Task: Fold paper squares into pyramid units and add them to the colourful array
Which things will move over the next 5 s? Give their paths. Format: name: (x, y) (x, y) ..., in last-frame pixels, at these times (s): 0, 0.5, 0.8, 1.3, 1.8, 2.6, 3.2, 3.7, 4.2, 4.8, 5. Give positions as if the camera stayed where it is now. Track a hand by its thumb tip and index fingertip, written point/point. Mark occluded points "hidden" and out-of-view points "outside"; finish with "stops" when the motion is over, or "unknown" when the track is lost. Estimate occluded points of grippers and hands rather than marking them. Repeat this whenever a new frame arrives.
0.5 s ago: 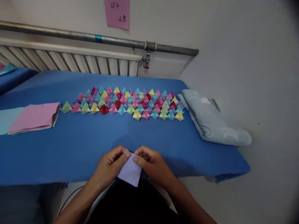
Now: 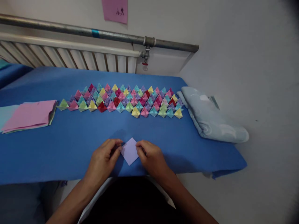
left hand: (121, 148)/(124, 143) (121, 158)/(132, 152) (125, 160)/(131, 151) (126, 156)/(129, 152) (126, 152)/(129, 151) (123, 147)/(122, 149) (121, 146)/(126, 143) (116, 155)/(128, 150) (118, 156)/(129, 150) (123, 151)/(126, 150) (123, 150)/(126, 149)
right hand: (140, 148)/(135, 149) (141, 156)/(132, 152) (138, 160)/(133, 153) (138, 157)/(134, 152) (137, 155)/(134, 151) (141, 147)/(141, 151) (140, 148)/(142, 146) (145, 147)/(143, 145) (132, 159)/(127, 153) (131, 152)/(130, 152) (131, 151)/(130, 150)

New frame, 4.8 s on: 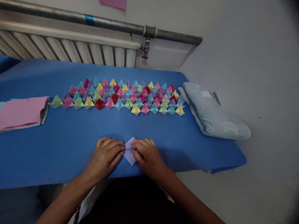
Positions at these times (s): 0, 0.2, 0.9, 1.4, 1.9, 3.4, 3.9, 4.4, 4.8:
lavender folded origami paper: (131, 151) (131, 151) (132, 150) (131, 150) (131, 151) (133, 153) (135, 145) (140, 144) (140, 147)
left hand: (123, 151)/(126, 149) (123, 150)/(126, 149) (124, 146)/(122, 148) (124, 146)/(122, 148) (121, 146)/(123, 146) (127, 143)/(137, 135) (133, 143)/(132, 143) (137, 145)/(133, 145) (136, 144)/(139, 145)
right hand: (132, 151)/(130, 151) (131, 150)/(130, 150) (132, 147)/(132, 149) (133, 149)/(127, 143) (132, 143)/(131, 143) (143, 150)/(137, 139) (152, 145)/(152, 134) (140, 145)/(141, 144) (142, 147)/(140, 147)

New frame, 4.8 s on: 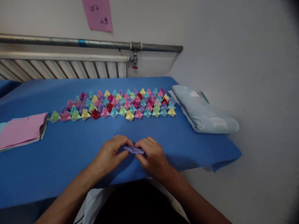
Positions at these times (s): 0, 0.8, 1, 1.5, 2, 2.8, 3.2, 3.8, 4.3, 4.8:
lavender folded origami paper: (134, 150) (133, 159) (133, 159) (132, 153) (131, 153) (133, 152) (132, 152) (131, 154) (132, 151) (133, 151)
left hand: (130, 148)/(133, 149) (126, 165)/(130, 159) (125, 164)/(128, 158) (124, 159)/(125, 159) (125, 155)/(123, 159) (126, 158)/(133, 156) (124, 163)/(134, 159) (114, 168)/(129, 161) (126, 169)/(133, 155) (126, 160)/(135, 151)
right hand: (136, 150)/(134, 151) (142, 162)/(138, 160) (143, 159)/(139, 159) (141, 154)/(139, 156) (140, 152)/(141, 155) (139, 152)/(141, 156) (141, 154)/(140, 150) (133, 170)/(129, 157) stops

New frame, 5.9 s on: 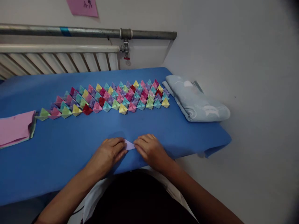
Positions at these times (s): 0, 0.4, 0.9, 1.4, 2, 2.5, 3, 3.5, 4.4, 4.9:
lavender folded origami paper: (129, 146) (128, 145) (127, 137) (126, 135) (125, 135) (126, 138) (124, 133) (123, 134) (128, 137) (123, 139)
left hand: (126, 149)/(128, 146) (124, 147)/(128, 144) (121, 139)/(124, 137) (122, 138)/(125, 136) (123, 138)/(126, 140) (125, 139)/(127, 142) (127, 133)/(125, 134) (126, 134)/(127, 132) (125, 138)/(125, 136) (124, 140)/(120, 131)
right hand: (136, 145)/(133, 145) (143, 142)/(138, 140) (126, 142)/(129, 136) (128, 141)/(126, 140) (129, 143)/(124, 135) (130, 142)/(124, 138) (131, 136)/(128, 139) (131, 137)/(127, 138) (135, 136)/(129, 133) (130, 141)/(127, 132)

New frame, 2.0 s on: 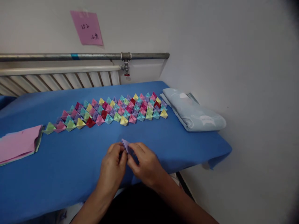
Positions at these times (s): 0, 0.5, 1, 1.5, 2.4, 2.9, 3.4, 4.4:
lavender folded origami paper: (126, 147) (127, 150) (125, 145) (124, 145) (129, 149) (124, 151) (126, 157) (126, 156)
left hand: (124, 150)/(127, 151) (126, 151)/(128, 154) (127, 145)/(126, 146) (127, 145)/(128, 143) (126, 149)/(126, 147) (126, 152)/(121, 143) (126, 154)/(127, 159) (128, 164)/(127, 168)
right hand: (129, 155)/(125, 147) (131, 154)/(125, 150) (132, 147)/(129, 151) (132, 148)/(128, 150) (135, 147)/(129, 145) (130, 153)/(128, 144) (127, 152)/(127, 154) (127, 146)/(128, 152)

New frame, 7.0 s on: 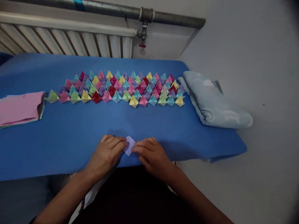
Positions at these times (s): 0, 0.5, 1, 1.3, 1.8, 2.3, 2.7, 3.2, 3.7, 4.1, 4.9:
left hand: (123, 146)/(128, 145) (125, 153)/(129, 149) (125, 151)/(127, 147) (122, 147)/(127, 145) (123, 145)/(125, 144) (125, 141)/(122, 143) (125, 144)/(122, 143) (124, 144)/(128, 142) (123, 146)/(130, 141) (123, 146)/(136, 140) (128, 141)/(131, 133)
right hand: (139, 153)/(131, 152) (133, 153)/(129, 149) (133, 152)/(130, 149) (136, 149)/(131, 147) (136, 145)/(133, 144) (136, 142)/(135, 143) (134, 143)/(133, 139) (134, 144)/(133, 141) (135, 148)/(130, 148) (136, 147)/(130, 146) (135, 143)/(133, 144)

